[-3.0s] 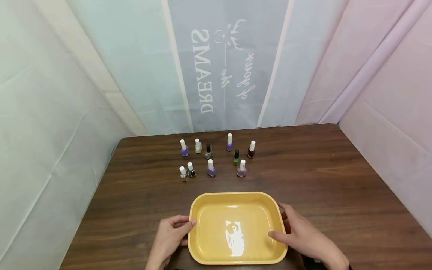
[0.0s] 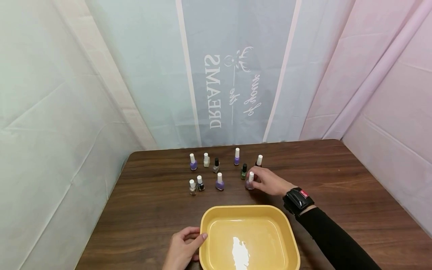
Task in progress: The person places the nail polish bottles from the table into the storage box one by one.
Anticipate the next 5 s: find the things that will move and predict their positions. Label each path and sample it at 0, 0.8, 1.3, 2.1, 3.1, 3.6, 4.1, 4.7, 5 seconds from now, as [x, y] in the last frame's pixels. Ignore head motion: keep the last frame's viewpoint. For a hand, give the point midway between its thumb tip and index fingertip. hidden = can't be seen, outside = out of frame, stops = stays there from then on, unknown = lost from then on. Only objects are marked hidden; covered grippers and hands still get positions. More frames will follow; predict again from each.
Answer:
pale mauve nail polish bottle with white cap: [250, 181] [250, 176] [249, 176] [243, 179] [228, 196] [220, 207] [217, 213] [214, 216] [213, 217]
right hand: [253, 183] [253, 179] [252, 179] [246, 183] [230, 199] [222, 211] [218, 217] [216, 219] [215, 220]

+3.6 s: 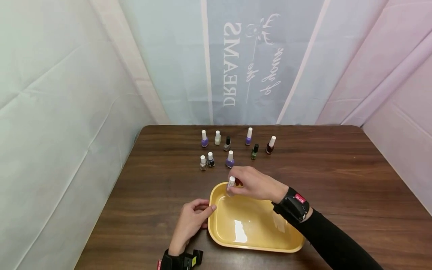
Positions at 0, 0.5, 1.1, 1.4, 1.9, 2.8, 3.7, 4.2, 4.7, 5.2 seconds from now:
pale mauve nail polish bottle with white cap: [231, 186] [227, 192] [223, 195] [222, 196] [221, 196] [221, 196] [221, 197] [222, 201] stops
right hand: [232, 190] [228, 195] [225, 198] [224, 199] [223, 200] [223, 201] [226, 198] [235, 179] [240, 161] [237, 155]

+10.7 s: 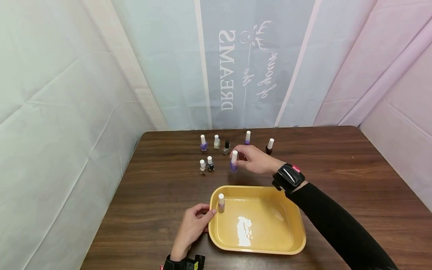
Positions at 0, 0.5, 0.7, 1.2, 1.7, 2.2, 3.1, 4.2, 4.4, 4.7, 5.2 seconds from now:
purple nail polish bottle with white cap: [234, 162] [234, 166] [234, 169] [233, 174] [235, 179] [236, 184] [235, 194] [236, 198] stops
right hand: [235, 162] [236, 168] [236, 170] [236, 176] [236, 181] [237, 186] [236, 196] [238, 200] stops

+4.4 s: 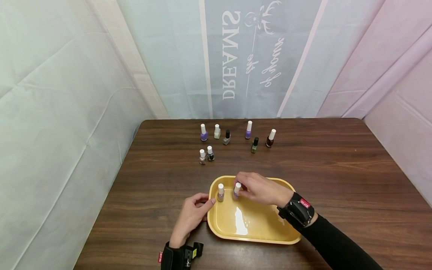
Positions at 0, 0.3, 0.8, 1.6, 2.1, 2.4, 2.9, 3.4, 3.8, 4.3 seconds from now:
right hand: [239, 193] [238, 195] [238, 195] [238, 195] [239, 195] [238, 195] [239, 194] [241, 186] [243, 176] [247, 155]

